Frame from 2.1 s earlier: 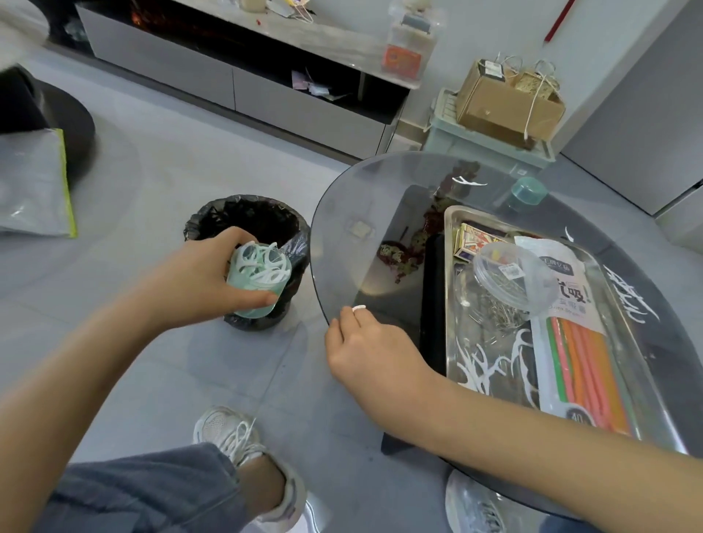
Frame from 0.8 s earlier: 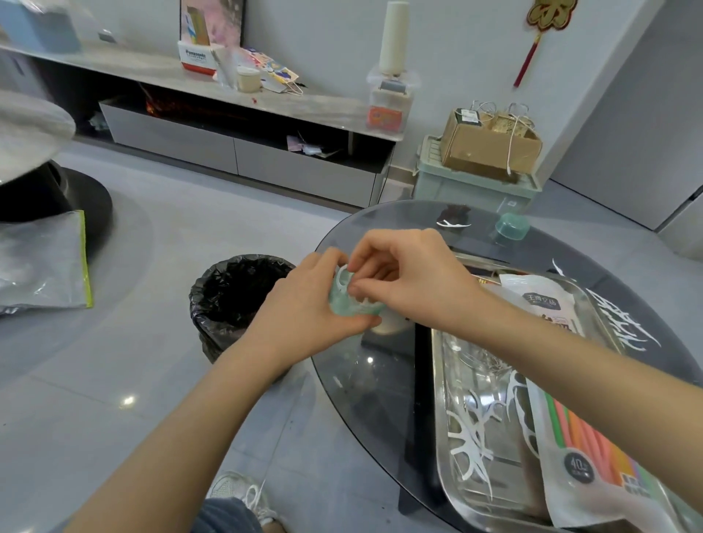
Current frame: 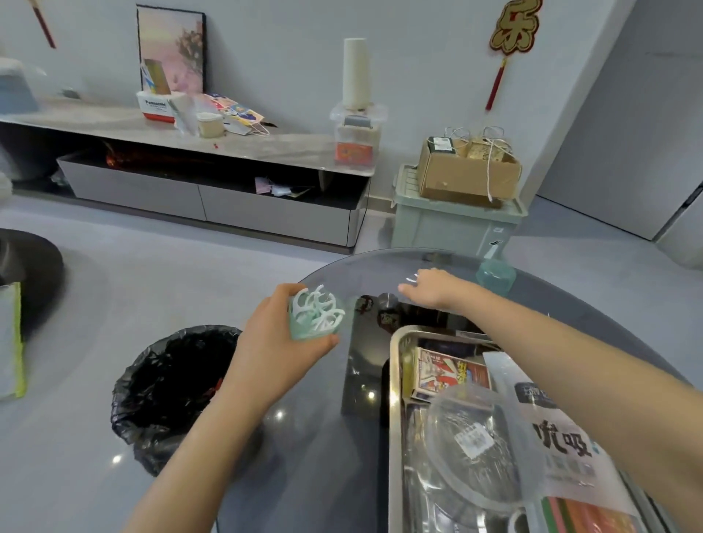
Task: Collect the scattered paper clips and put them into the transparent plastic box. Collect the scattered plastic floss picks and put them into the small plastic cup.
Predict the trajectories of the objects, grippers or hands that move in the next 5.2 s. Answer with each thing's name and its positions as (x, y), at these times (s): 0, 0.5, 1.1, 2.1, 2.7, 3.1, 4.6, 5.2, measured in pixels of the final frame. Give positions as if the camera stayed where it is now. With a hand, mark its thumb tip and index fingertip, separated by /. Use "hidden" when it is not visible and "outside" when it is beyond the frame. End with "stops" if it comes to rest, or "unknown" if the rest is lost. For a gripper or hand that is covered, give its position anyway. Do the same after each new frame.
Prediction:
small green plastic cup: (315, 315) (262, 317) (163, 457) (487, 486) (513, 469) (532, 452) (585, 463) (599, 473)
stainless steel tray: (511, 462) (511, 462) (511, 462) outside (455, 487) (414, 436) (448, 474) (448, 474)
white floss picks: (413, 279) (321, 332) (276, 509) hidden hidden hidden hidden hidden
white floss pick: hidden hidden hidden hidden hidden hidden (660, 447) (632, 471)
left hand: (338, 336)/(313, 292) (286, 341)/(258, 293) (194, 477)/(159, 411) outside/(476, 426) (564, 518)/(508, 407) (604, 515)/(514, 382) (639, 527)/(577, 413) outside/(599, 418)
right hand: (402, 287)/(420, 282) (265, 397)/(308, 358) outside (683, 528)/(667, 523) (636, 504)/(597, 456) (553, 432)/(535, 402) (689, 429)/(675, 435) (650, 449)/(632, 448)

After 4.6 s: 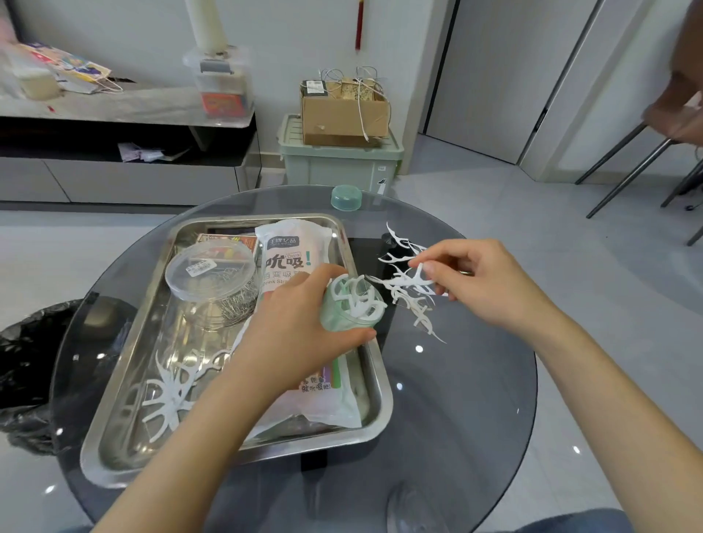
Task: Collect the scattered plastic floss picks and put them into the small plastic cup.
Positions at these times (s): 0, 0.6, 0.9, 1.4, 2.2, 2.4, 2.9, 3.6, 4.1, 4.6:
white floss pick: (404, 281) (369, 296) hidden hidden hidden hidden hidden hidden hidden hidden
small bunch of white floss picks: hidden hidden hidden (415, 313) (396, 245) (376, 268) (371, 278) (371, 289) (352, 301) hidden
left hand: (378, 332)/(353, 274) (385, 336)/(364, 272) (378, 326)/(350, 267) (375, 326)/(348, 267) (382, 336)/(353, 278) (383, 331)/(351, 275) (383, 325)/(345, 274) (385, 331)/(353, 276) (383, 329)/(352, 276) (373, 320)/(344, 258)
right hand: (423, 265)/(408, 269) (380, 278)/(367, 280) (416, 334)/(434, 291) (420, 318)/(413, 311) (404, 249)/(409, 247) (377, 270)/(380, 275) (388, 274)/(386, 260) (394, 248)/(382, 243) (362, 288)/(356, 287) (401, 319)/(424, 277)

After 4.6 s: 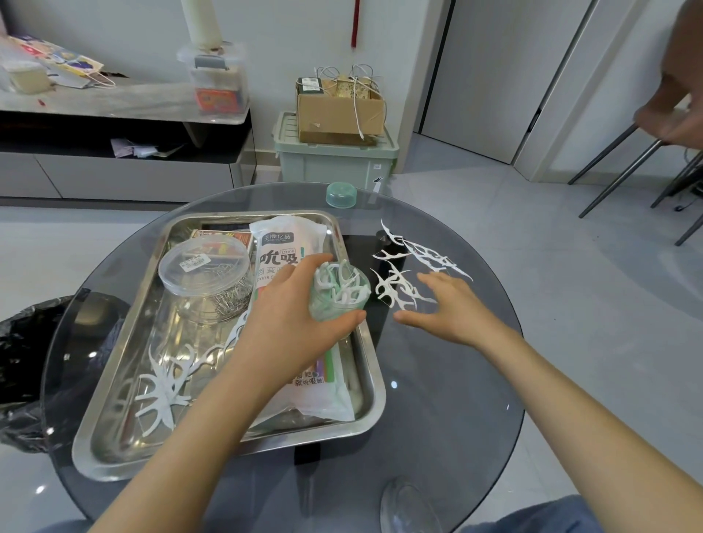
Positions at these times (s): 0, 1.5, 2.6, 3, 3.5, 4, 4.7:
pair of white floss picks: hidden (386, 238) (383, 253) (376, 265) (377, 274) (389, 265) (380, 269)
left hand: (367, 315)/(338, 254) (371, 324)/(346, 260) (368, 313)/(334, 265) (371, 316)/(336, 268) (371, 317)/(333, 270) (370, 318)/(331, 274) (376, 321)/(346, 276)
right hand: (395, 315)/(418, 274) (401, 241)/(402, 230) (404, 227)/(402, 227) (390, 244)/(384, 238) (386, 246)/(385, 252) (400, 229)/(396, 237) (385, 238)/(386, 244)

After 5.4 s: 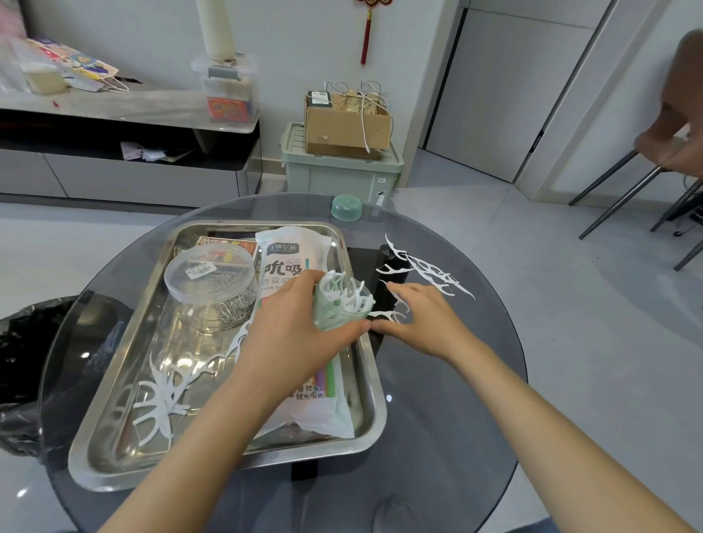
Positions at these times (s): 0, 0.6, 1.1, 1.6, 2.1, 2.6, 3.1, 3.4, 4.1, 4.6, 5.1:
white floss pick: hidden (379, 301) (367, 288) (353, 294) hidden hidden hidden hidden hidden hidden hidden
pair of white floss picks: hidden hidden (389, 335) (389, 335) (389, 335) (389, 335) (389, 335) (384, 336) (376, 322) (370, 324) (361, 278)
left hand: (372, 322)/(336, 278) (370, 327)/(338, 278) (372, 336)/(339, 289) (371, 330)/(338, 288) (365, 318)/(322, 240) (364, 318)/(326, 247) (364, 319)/(328, 253) (365, 320)/(330, 259) (363, 321)/(329, 262) (363, 321)/(328, 262) (367, 331)/(334, 274)
right hand: (371, 320)/(389, 283) (402, 300)/(387, 297) (378, 293)/(358, 265) (357, 287)/(355, 279) (370, 358)/(371, 310) (377, 327)/(372, 315) (395, 315)/(390, 306) (396, 352)/(401, 343) (390, 326)/(395, 330) (366, 327)/(392, 329) (373, 267)/(357, 267)

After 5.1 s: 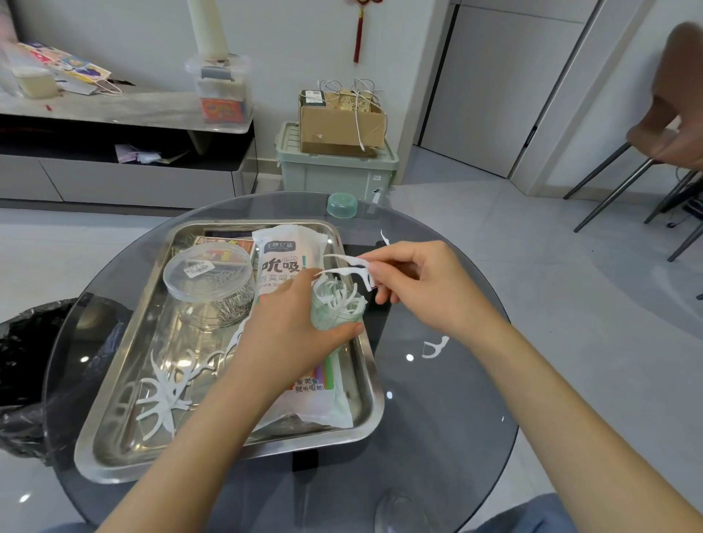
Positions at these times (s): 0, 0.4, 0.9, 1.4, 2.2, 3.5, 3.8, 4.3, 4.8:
small green plastic cup: (336, 304) (337, 308) (341, 309) (352, 306) (354, 309) (344, 300) (344, 289) (341, 285) (334, 285)
pair of white floss picks: (354, 269) (360, 297) (343, 293) hidden hidden hidden hidden hidden hidden
white floss pick: (435, 347) (435, 347) (435, 347) (435, 347) (417, 332) hidden hidden hidden hidden
small bunch of white floss picks: (428, 267) (428, 267) (428, 267) (428, 267) (428, 267) (428, 267) (428, 267) (404, 258) (420, 298)
left hand: (363, 324)/(330, 269) (363, 329)/(331, 279) (368, 332)/(342, 278) (375, 311)/(362, 253) (376, 314)/(355, 231) (375, 314)/(338, 272) (368, 307)/(335, 265) (368, 305)/(334, 259) (362, 306)/(332, 261)
right hand: (368, 261)/(351, 262) (372, 285)/(350, 290) (353, 280)/(340, 278) (426, 362)/(441, 324) (413, 340)/(409, 323) (391, 250)/(382, 251) (419, 290)/(434, 263) (392, 266)/(409, 242) (377, 308)/(373, 281)

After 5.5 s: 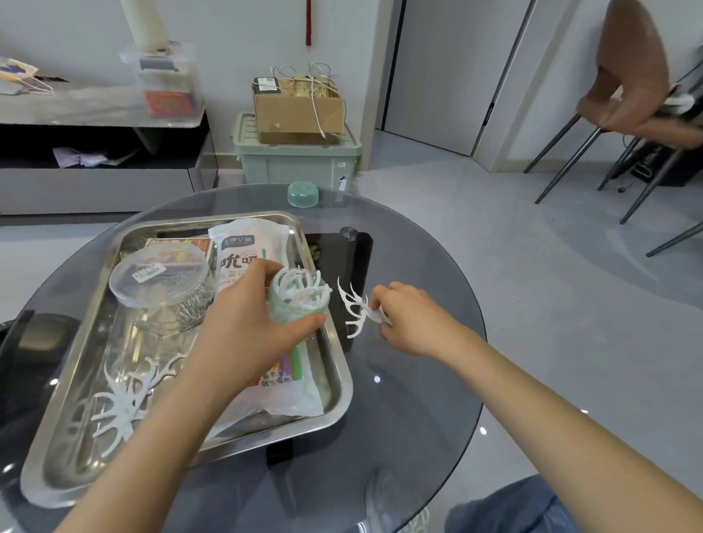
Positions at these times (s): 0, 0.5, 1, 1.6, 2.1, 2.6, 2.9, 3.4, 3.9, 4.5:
small green plastic cup: (299, 298) (304, 302) (303, 301) (314, 304) (309, 303) (308, 302) (305, 299) (311, 307) (304, 297) (308, 300)
small bunch of white floss picks: (376, 313) (379, 286) (363, 274) (333, 285) (344, 254) (328, 252) (351, 224) (286, 266) (311, 264) (298, 267)
left hand: (326, 317)/(291, 275) (331, 323)/(301, 287) (330, 323)/(297, 280) (340, 324)/(312, 275) (337, 309)/(299, 273) (337, 304)/(295, 268) (332, 301)/(288, 269) (342, 305)/(297, 274) (337, 299)/(287, 269) (344, 307)/(296, 276)
right hand: (386, 319)/(377, 306) (402, 287)/(387, 287) (383, 279)/(376, 272) (328, 279)/(318, 279) (361, 233)/(366, 231) (349, 239)/(344, 236) (379, 213)/(373, 206) (318, 263)/(306, 254) (340, 249)/(335, 253) (320, 251)/(318, 247)

